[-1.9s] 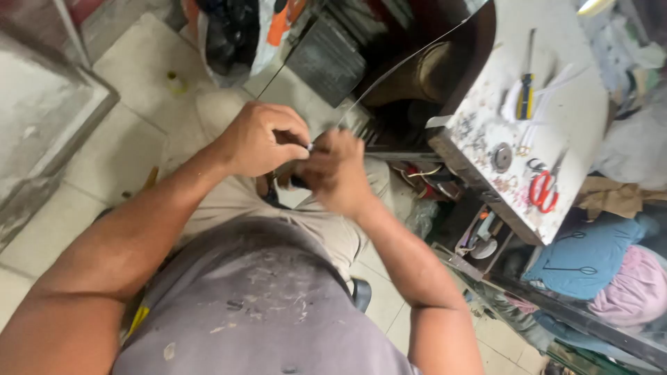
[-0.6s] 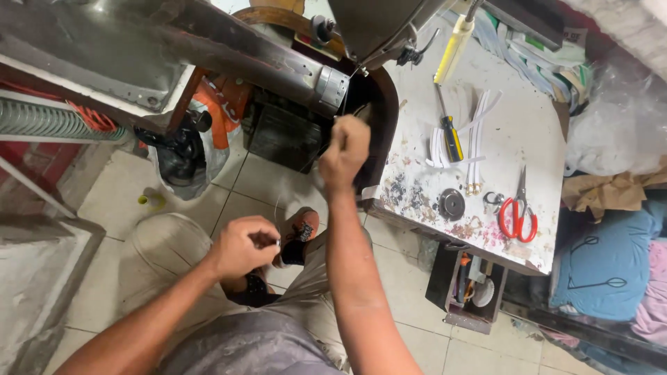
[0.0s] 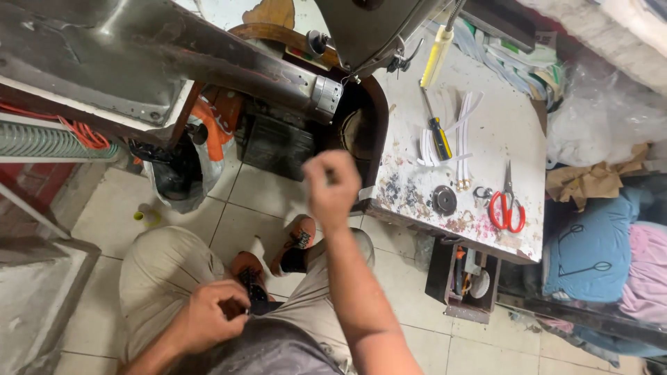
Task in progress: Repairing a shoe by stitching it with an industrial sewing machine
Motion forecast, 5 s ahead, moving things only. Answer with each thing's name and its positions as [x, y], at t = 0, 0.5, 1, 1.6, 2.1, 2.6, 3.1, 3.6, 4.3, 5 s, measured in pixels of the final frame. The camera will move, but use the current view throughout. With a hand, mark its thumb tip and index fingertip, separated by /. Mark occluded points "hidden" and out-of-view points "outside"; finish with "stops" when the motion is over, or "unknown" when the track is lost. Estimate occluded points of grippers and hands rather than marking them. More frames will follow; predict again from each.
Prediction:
small metal bobbin: [248, 311] [239, 338] [234, 323] [236, 340] [230, 337] [239, 336] [230, 343] [229, 322] [217, 296] [220, 304]
white thread: [313, 182] [329, 158] [321, 159] [337, 120] [327, 153] [311, 144] [323, 167] [319, 137] [270, 194] [280, 187]
left hand: [246, 315]/[249, 310] [237, 341]/[240, 339] [234, 328]/[236, 326] [236, 342]/[239, 339] [230, 341]/[232, 337] [236, 341]/[239, 337] [232, 346]/[233, 343] [229, 324]/[231, 320] [218, 300]/[216, 288] [225, 310]/[221, 303]
right hand: [310, 167]/[307, 169] [379, 119]/[375, 127] [289, 257]/[287, 254] [344, 104]/[339, 107] [316, 186]/[314, 190] [322, 136]/[334, 130] [364, 128]/[365, 134] [282, 244]/[286, 236] [236, 286]/[232, 284] [245, 295]/[243, 302]

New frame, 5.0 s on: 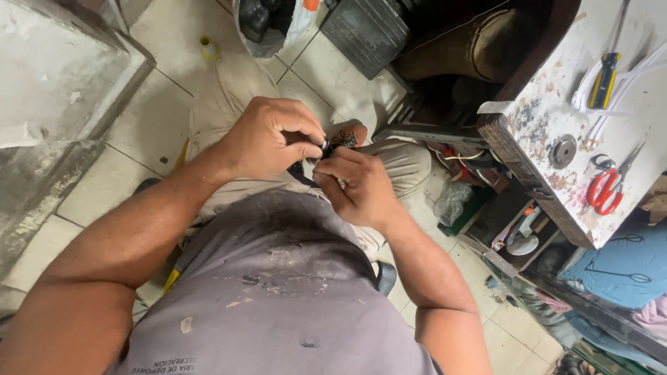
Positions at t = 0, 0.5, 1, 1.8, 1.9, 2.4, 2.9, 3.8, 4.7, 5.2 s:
white thread: [422, 45] [421, 39] [416, 44] [414, 43] [425, 38] [422, 40] [421, 37] [425, 30] stops
right hand: [328, 152]/[326, 158] [331, 139]/[330, 145] [324, 140]/[326, 147] [326, 149]/[318, 160] [326, 147]/[321, 157] [334, 147]/[329, 154] [340, 146]/[331, 159] [321, 163]/[318, 172] [320, 163]/[311, 169] [320, 168]/[316, 175]

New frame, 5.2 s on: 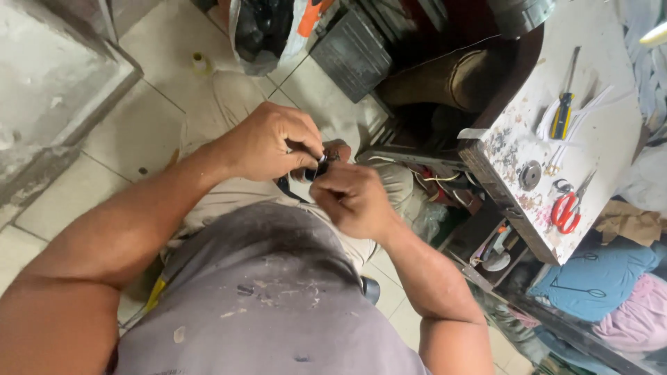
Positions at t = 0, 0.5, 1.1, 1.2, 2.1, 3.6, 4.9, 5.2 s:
small metal bobbin: [321, 158] [325, 163] [320, 161] [321, 164] [328, 163] [322, 161] [259, 115] [306, 118]
white thread: [422, 61] [425, 64] [423, 64] [419, 71] [423, 68] [423, 65] [283, 157] [303, 156]
left hand: [320, 168]/[322, 159] [326, 169]/[326, 160] [322, 167]/[321, 159] [322, 171]/[320, 163] [328, 170]/[328, 161] [321, 166]/[322, 159] [258, 129]/[259, 96] [309, 125]/[307, 108]
right hand: [321, 181]/[317, 187] [321, 178]/[318, 186] [316, 181]/[309, 183] [333, 158]/[327, 163] [331, 147]/[330, 155] [323, 175]/[317, 182] [300, 178]/[299, 182] [299, 209]/[305, 205]

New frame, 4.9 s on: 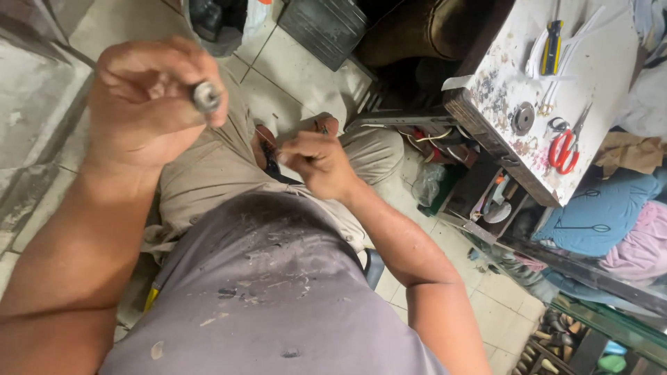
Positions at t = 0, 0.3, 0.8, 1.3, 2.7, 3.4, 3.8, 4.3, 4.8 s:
small metal bobbin: [206, 97] [267, 94] [284, 110] [294, 131] [288, 134] stops
white thread: [255, 141] [277, 137] [391, 13] [303, 109] [379, 5] [380, 16] [389, 12] [390, 11] [380, 9]
left hand: [210, 113]/[201, 75] [271, 102]/[265, 83] [285, 115]/[278, 99] [296, 134]/[293, 124] [290, 139]/[288, 129] [289, 145]/[288, 135] stops
right hand: [277, 160]/[277, 165] [283, 193]/[288, 189] [278, 140]/[272, 133] [306, 106]/[302, 114] [293, 150]/[290, 159] [294, 138]/[292, 145] [295, 160]/[292, 169] [297, 156]/[292, 163] [290, 130]/[287, 138]

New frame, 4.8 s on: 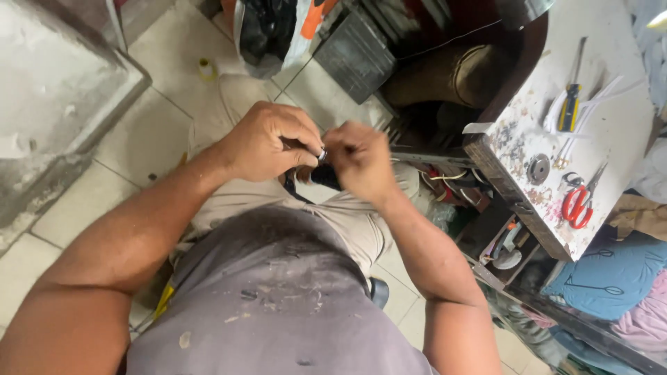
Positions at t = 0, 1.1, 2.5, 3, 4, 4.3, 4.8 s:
small metal bobbin: [321, 155] [328, 155] [328, 151] [324, 151] [328, 149] [332, 149] [337, 161]
white thread: [419, 54] [422, 59] [402, 75] [412, 71] [429, 107] [431, 111] [428, 80]
left hand: [321, 161]/[321, 151] [325, 159]/[327, 151] [327, 158]/[327, 148] [326, 158]/[326, 147] [330, 155]/[330, 147] [330, 156]/[332, 147] [333, 169]/[341, 154]
right hand: [322, 147]/[319, 154] [332, 152]/[327, 159] [334, 153]/[326, 160] [336, 158]/[327, 163] [325, 175]/[320, 183] [335, 173]/[325, 177] [481, 66]/[508, 54]

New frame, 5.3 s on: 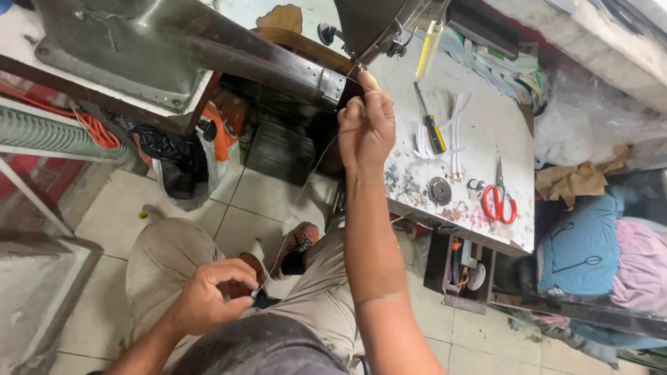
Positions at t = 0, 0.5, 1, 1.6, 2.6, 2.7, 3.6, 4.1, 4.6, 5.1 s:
small metal bobbin: [254, 294] [254, 289] [239, 299] [229, 305] [216, 311] [216, 313] [239, 295] [228, 308] [226, 295] [234, 251]
white thread: [316, 167] [315, 147] [346, 79] [337, 115] [326, 128] [320, 138] [342, 113] [325, 140] [323, 141] [278, 146]
left hand: [253, 300]/[257, 291] [251, 294]/[257, 289] [236, 303]/[242, 300] [226, 309]/[231, 303] [217, 314]/[216, 308] [216, 316]/[216, 310] [236, 299]/[239, 292] [227, 310]/[229, 306] [222, 298]/[226, 293] [232, 256]/[233, 244]
right hand: [369, 97]/[365, 100] [292, 237]/[296, 238] [342, 94]/[356, 80] [333, 142]/[327, 148] [357, 95]/[351, 99] [372, 102]/[365, 107] [322, 133]/[326, 131] [372, 102]/[367, 103] [284, 236]/[292, 228] [244, 276]/[218, 224]

